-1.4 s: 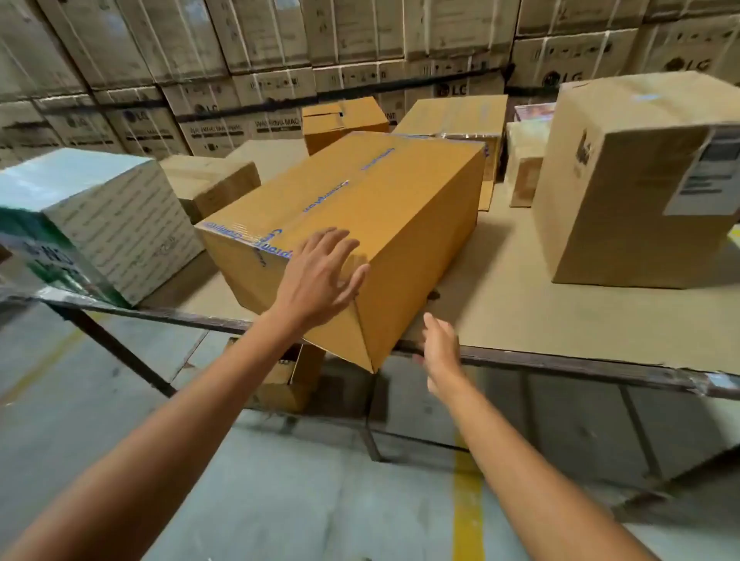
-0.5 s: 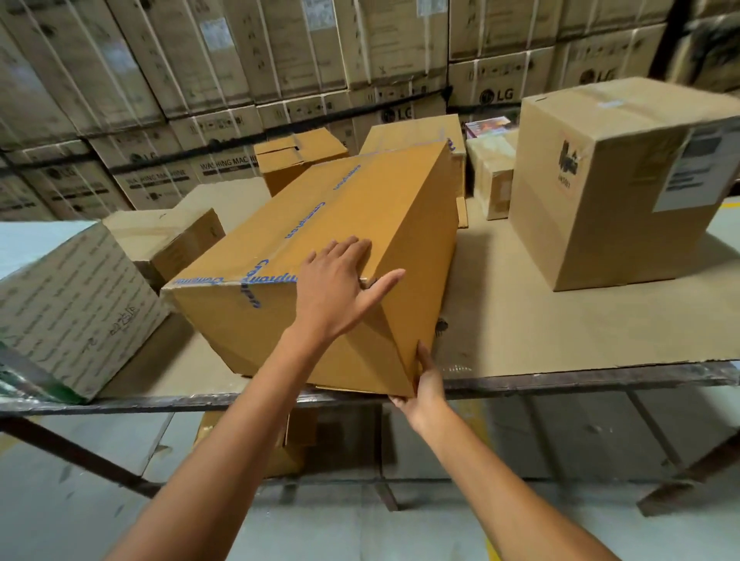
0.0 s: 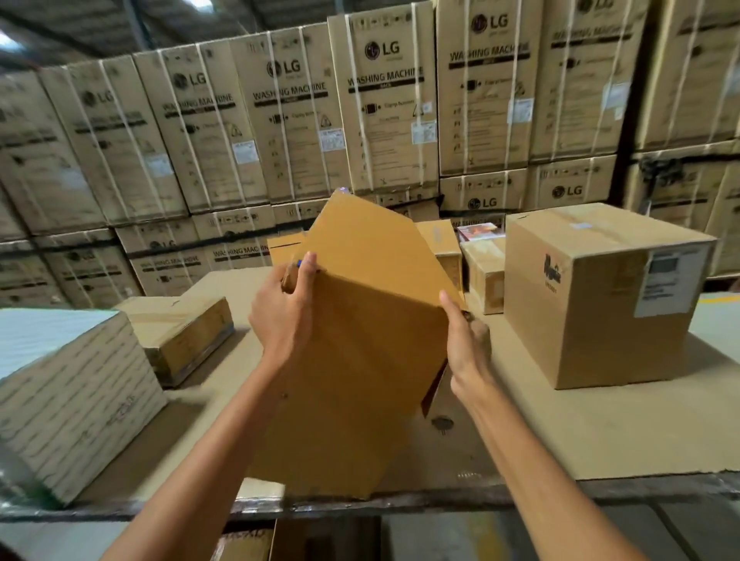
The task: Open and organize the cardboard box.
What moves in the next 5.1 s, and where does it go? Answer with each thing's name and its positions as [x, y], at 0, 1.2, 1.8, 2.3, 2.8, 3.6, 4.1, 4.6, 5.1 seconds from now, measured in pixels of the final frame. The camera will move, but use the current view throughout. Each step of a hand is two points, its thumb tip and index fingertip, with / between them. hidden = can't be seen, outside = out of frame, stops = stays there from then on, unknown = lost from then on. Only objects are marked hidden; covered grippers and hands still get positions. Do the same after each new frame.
large orange cardboard box: [353, 341] [363, 374] [364, 373] [364, 372] [367, 382] [366, 350] [369, 291] [377, 310] [375, 340]
left hand: [308, 252]/[312, 274] [223, 441]/[235, 448] [356, 361]/[359, 346] [228, 290]/[243, 280] [261, 360]/[260, 365] [304, 304]/[300, 273] [314, 222]/[312, 212] [328, 263]/[318, 266] [319, 291]/[309, 270]
right hand: [441, 290]/[433, 313] [278, 415]/[304, 352] [362, 357]/[363, 345] [351, 362]/[360, 339] [349, 365]/[361, 342] [393, 283]/[388, 258] [419, 224]/[423, 197] [413, 253]/[421, 257] [399, 261]/[412, 255]

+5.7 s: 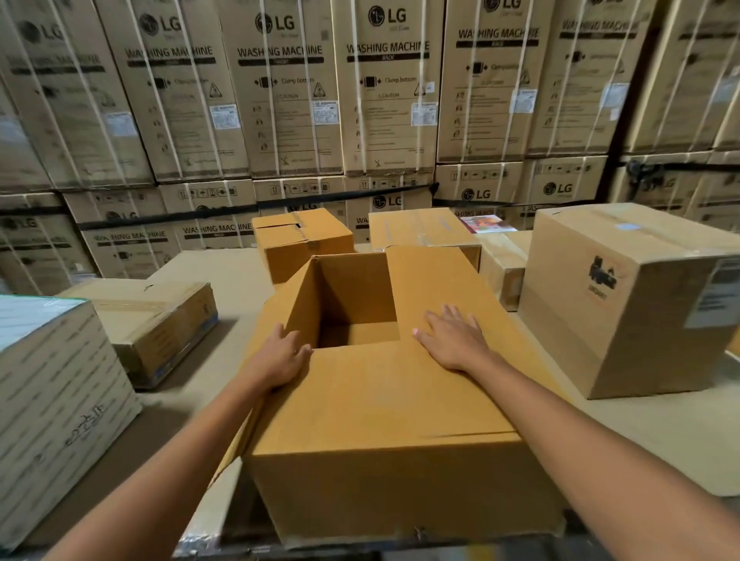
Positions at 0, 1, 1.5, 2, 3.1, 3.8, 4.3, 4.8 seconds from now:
large orange cardboard box: [393, 387] [378, 393] [381, 391] [378, 391] [381, 414] [389, 416] [382, 401] [381, 382]
left hand: [309, 343]/[298, 332] [258, 377]/[258, 375] [299, 369]/[293, 345] [357, 360]/[346, 357] [341, 327]/[324, 289] outside outside [353, 510]/[338, 438]
right hand: [415, 327]/[427, 313] [461, 289]/[459, 289] [570, 323]/[582, 305] [498, 370]/[505, 369] [428, 328]/[454, 273] outside outside [453, 482]/[466, 442]

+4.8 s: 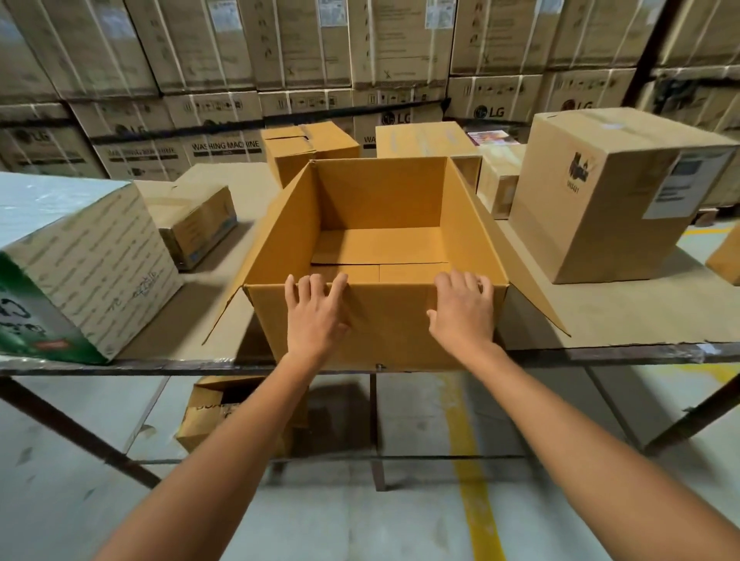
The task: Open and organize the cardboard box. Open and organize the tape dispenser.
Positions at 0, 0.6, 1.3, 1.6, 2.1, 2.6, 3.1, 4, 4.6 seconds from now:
large orange cardboard box: [379, 264] [382, 298] stops
green and white tape carton: [75, 264] [75, 264] [75, 264] [75, 264] [75, 264] [75, 264] [75, 264] [3, 270] [1, 264]
left hand: [352, 329]/[341, 278] [367, 360]/[344, 299] outside outside outside outside outside outside outside
right hand: [425, 307]/[437, 281] [413, 383]/[433, 309] outside outside outside outside outside outside outside

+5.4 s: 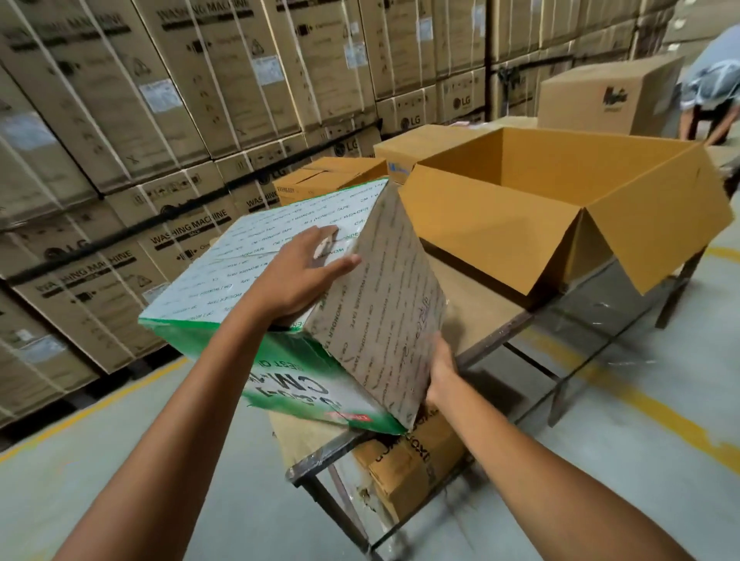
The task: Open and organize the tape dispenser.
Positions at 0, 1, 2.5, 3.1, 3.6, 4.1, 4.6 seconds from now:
green and white tape carton: [312, 307] [307, 261] [324, 307] [323, 304] [372, 330] [365, 323] [360, 330]
left hand: [361, 256]/[344, 231] [191, 281]/[218, 286] [250, 215]/[264, 245] [242, 237]/[251, 248] [282, 290]/[293, 297] [263, 248]/[240, 214] [230, 324]/[223, 319]
right hand: [432, 327]/[406, 340] [353, 194]/[378, 205] [288, 298]/[299, 247] [368, 244]/[388, 255] [385, 256]/[419, 242] [407, 215]/[431, 162] [435, 294]/[434, 288]

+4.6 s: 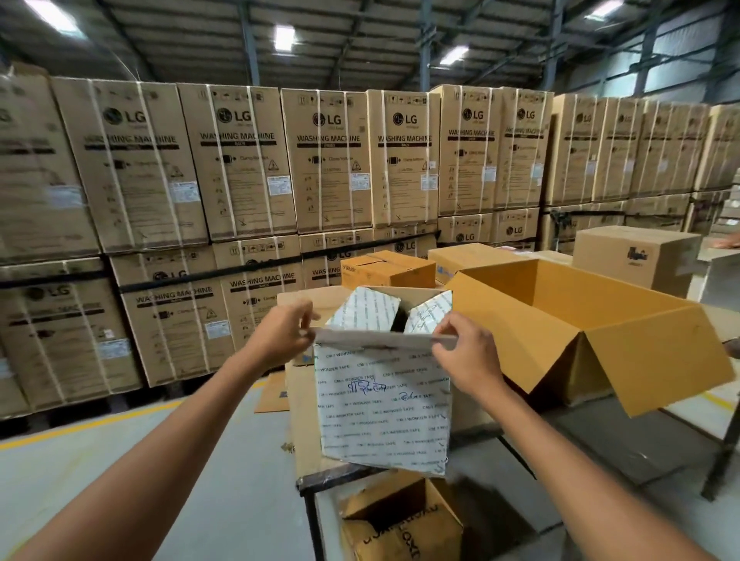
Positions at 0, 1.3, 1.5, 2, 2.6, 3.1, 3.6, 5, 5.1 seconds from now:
green and white tape carton: [384, 376] [393, 375] [385, 371] [388, 379] [397, 384] [404, 389] [396, 378] [391, 385] [391, 385]
left hand: [312, 334]/[312, 328] [391, 344]/[387, 346] [382, 300]/[374, 304] [322, 318]/[312, 328] [339, 323]/[338, 325] [343, 328]/[340, 324] [334, 327]/[334, 325] [332, 318]/[315, 289] [334, 347]/[314, 315]
right hand: [438, 345]/[437, 339] [406, 347]/[422, 339] [402, 342]/[420, 331] [409, 339]/[423, 328] [404, 361]/[427, 324] [413, 367]/[429, 334] [451, 262]/[452, 262] [466, 345]/[486, 331] [475, 383]/[495, 365]

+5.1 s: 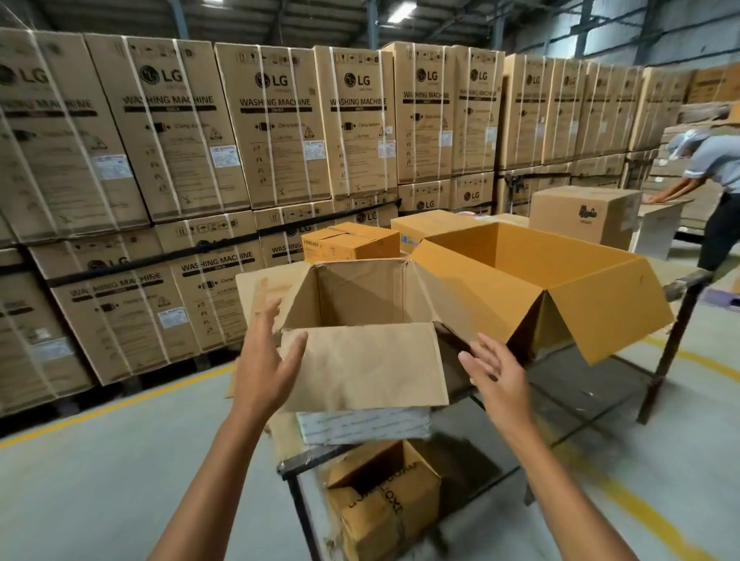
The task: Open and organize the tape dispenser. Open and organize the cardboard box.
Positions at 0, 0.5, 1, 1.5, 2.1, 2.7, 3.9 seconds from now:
flat brown taped box: [268, 295] [268, 295] [268, 295] [268, 295] [268, 295] [268, 295] [297, 291]
left hand: [307, 330]/[281, 296] outside outside outside [100, 384]/[100, 369] [195, 290]/[204, 280] [288, 283]/[303, 281]
right hand: [458, 352]/[475, 331] outside outside outside/[110, 526] [149, 366]/[172, 346] [226, 294]/[238, 287] [291, 300]/[297, 297]

